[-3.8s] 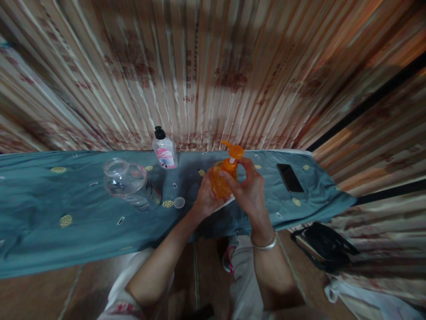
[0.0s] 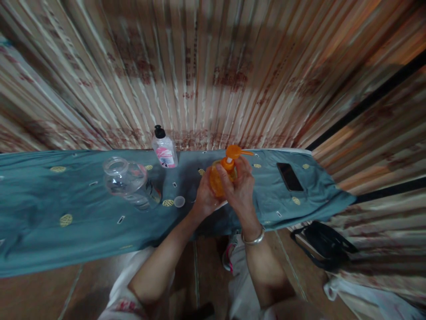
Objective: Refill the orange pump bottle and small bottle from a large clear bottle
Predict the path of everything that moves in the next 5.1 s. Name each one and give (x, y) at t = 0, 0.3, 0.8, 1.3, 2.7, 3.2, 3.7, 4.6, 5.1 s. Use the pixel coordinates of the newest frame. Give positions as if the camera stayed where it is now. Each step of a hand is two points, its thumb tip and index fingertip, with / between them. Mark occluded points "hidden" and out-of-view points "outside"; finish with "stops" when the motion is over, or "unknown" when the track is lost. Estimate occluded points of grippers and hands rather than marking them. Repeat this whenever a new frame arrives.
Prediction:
orange pump bottle: hidden (217, 174) (206, 172) (198, 170) hidden hidden (215, 171) (210, 175) (210, 176)
white tissue: (222, 204) (222, 204) (222, 204) (220, 199) (202, 180) (209, 193) (217, 206) (225, 196) (229, 191)
right hand: (217, 166)/(223, 158) (235, 167)/(236, 160) (222, 190)/(225, 182) (217, 190)/(219, 188) (209, 202)/(197, 188) unknown

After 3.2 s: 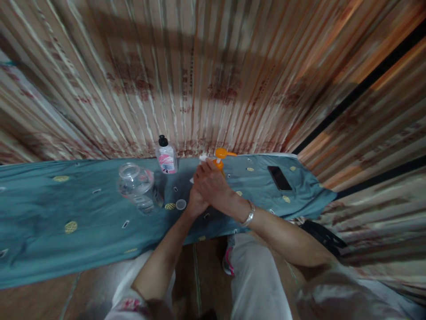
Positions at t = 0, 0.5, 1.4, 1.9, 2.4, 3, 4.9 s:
orange pump bottle: hidden (213, 175) (209, 179) (209, 180) (203, 180) (209, 180) (211, 179)
white tissue: (212, 187) (217, 197) (223, 192) (225, 186) (223, 172) (222, 191) (227, 176)

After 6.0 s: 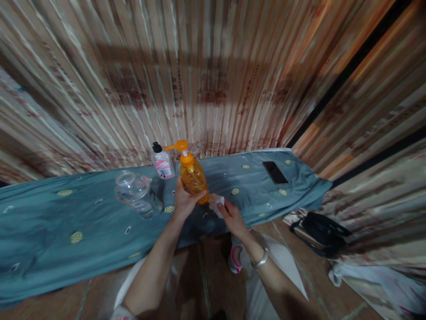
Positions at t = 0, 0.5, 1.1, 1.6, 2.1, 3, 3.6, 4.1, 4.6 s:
orange pump bottle: (193, 176) (200, 172) (231, 153) (235, 146) (234, 148) stops
white tissue: (216, 204) (216, 204) (217, 205) (217, 205) (217, 205) (210, 199) (209, 196) (210, 195) (205, 193)
left hand: (205, 190)/(189, 177) (212, 185)/(194, 173) (229, 167)/(224, 154) (233, 164)/(231, 149) (232, 170)/(223, 153) (191, 218)/(192, 202) (154, 222)/(154, 223) (133, 222)/(130, 221) (159, 232)/(162, 233)
right hand: (216, 203)/(213, 200) (204, 199)/(211, 178) (225, 170)/(227, 167) (233, 162)/(234, 158) (233, 163)/(236, 155) (211, 208)/(216, 190) (212, 203)/(207, 193) (206, 206)/(210, 191) (207, 203)/(203, 191)

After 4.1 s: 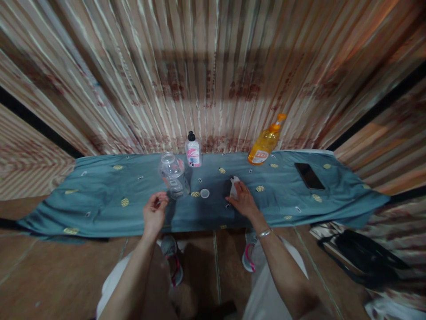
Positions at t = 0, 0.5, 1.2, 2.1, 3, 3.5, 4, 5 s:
white tissue: (234, 187) (228, 183) (227, 182) (226, 190) (224, 188) (222, 191) (221, 189) (226, 190)
left hand: (167, 197)/(164, 196) (186, 210)/(188, 212) (201, 214)/(206, 214) (202, 210)/(208, 210) (200, 202)/(205, 202) stops
right hand: (228, 197)/(232, 184) (229, 195)/(226, 182) (231, 189)/(230, 189) (237, 196)/(233, 192) (233, 183)/(233, 182) (232, 191)/(233, 181) (237, 187)/(234, 188) (185, 153)/(193, 139)

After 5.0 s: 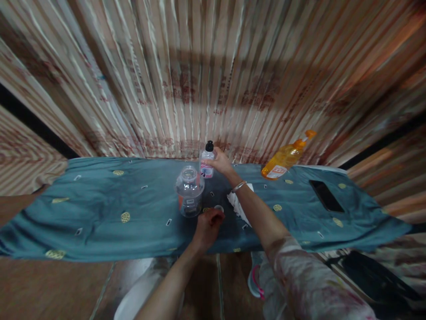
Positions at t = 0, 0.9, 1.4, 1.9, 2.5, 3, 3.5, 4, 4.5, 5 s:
small bottle with pink label: (208, 164) (228, 195) (236, 204) (236, 205) (233, 205) stops
black pump cap: (210, 146) (237, 180) (260, 187) (256, 188) (253, 186) (252, 188) stops
left hand: (217, 220)/(224, 221) (239, 207)/(212, 182) (243, 217)/(228, 190) (242, 219)/(227, 192) (241, 218)/(224, 192) (240, 219)/(223, 192) stops
right hand: (199, 161)/(207, 147) (222, 195)/(233, 182) (242, 188)/(241, 185) (241, 193)/(246, 187) (241, 192)/(241, 183) (242, 193)/(243, 183) (242, 194)/(244, 182) (240, 195)/(244, 181) stops

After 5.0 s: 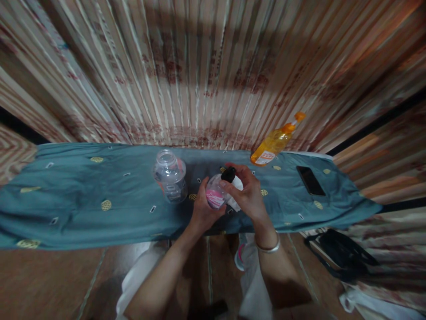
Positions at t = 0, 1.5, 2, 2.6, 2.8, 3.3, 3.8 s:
black pump cap: (229, 174) (222, 180) (222, 179) (223, 178) (223, 179) (223, 179) (230, 176)
left hand: (223, 205)/(207, 178) (216, 210)/(201, 181) stops
right hand: (219, 181)/(227, 168) (214, 192)/(218, 172) (214, 189)/(218, 172) (213, 186)/(220, 175) (217, 187)/(218, 174) (216, 187)/(219, 173) (224, 183)/(224, 169)

